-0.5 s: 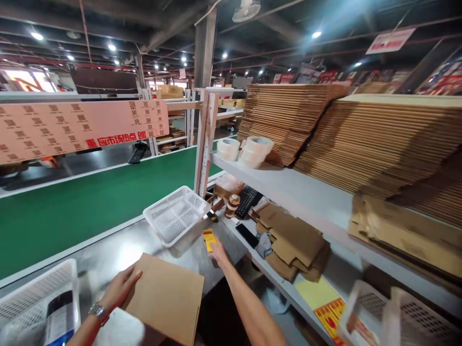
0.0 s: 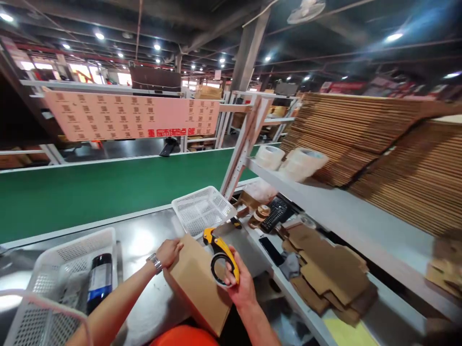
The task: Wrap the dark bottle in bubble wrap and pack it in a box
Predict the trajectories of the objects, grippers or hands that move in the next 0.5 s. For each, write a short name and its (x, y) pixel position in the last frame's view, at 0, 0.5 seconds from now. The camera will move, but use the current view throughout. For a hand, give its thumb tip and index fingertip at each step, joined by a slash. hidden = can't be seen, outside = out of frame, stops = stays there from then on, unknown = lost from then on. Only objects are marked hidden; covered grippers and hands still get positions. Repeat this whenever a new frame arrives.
yellow tape dispenser: (222, 259) (204, 267)
right hand: (235, 254)/(227, 252) (215, 264)/(210, 256)

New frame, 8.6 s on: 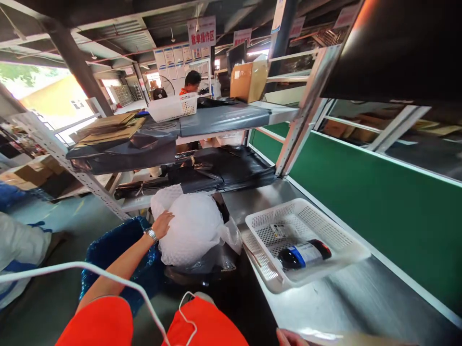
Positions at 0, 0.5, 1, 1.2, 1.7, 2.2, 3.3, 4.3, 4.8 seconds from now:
bubble wrap sheet: (189, 227) (179, 217) (177, 224) (177, 223) (176, 222) (176, 222) (176, 224) (175, 220) (181, 220)
left hand: (168, 228)/(175, 219) (167, 213)/(166, 216) (163, 213)/(162, 212) (163, 209)/(162, 208) (159, 205)/(156, 205) (158, 208)/(156, 208) (180, 224)/(179, 226) (162, 210)/(164, 211) (162, 241)/(164, 251)

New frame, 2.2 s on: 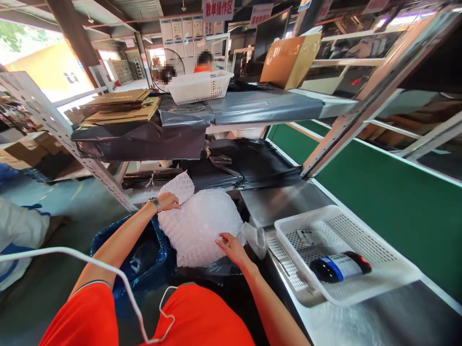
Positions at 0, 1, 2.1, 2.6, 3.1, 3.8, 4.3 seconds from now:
bubble wrap sheet: (201, 225) (200, 226) (199, 222) (203, 221) (207, 224) (216, 231) (216, 233)
left hand: (181, 208)/(177, 207) (206, 227)/(205, 229) (187, 210)/(188, 212) (185, 245)/(185, 256) (188, 244)/(180, 244) (202, 240)/(201, 240) (201, 235)/(204, 240)
right hand: (217, 239)/(218, 238) (212, 229)/(214, 239) (226, 232)/(228, 243) (231, 225)/(232, 236) (241, 227)/(244, 228) (208, 222)/(209, 225) (211, 224)/(206, 224)

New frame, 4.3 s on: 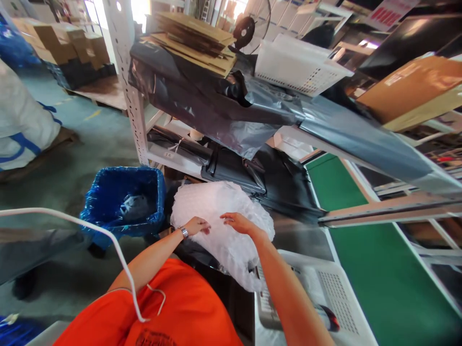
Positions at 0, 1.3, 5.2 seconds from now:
dark bottle with blue and white label: (327, 317) (327, 317) outside
bubble wrap sheet: (224, 231) (221, 228) outside
left hand: (211, 226)/(210, 231) (205, 224)/(203, 231) outside
right hand: (226, 222)/(220, 219) (236, 214)/(234, 220) unknown

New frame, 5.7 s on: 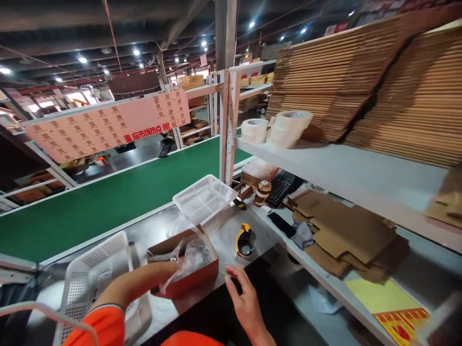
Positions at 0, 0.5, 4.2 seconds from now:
dark bottle with blue and white label: (178, 255) (171, 265) hidden
right hand: (227, 278)/(224, 270) (187, 222)/(192, 224) unknown

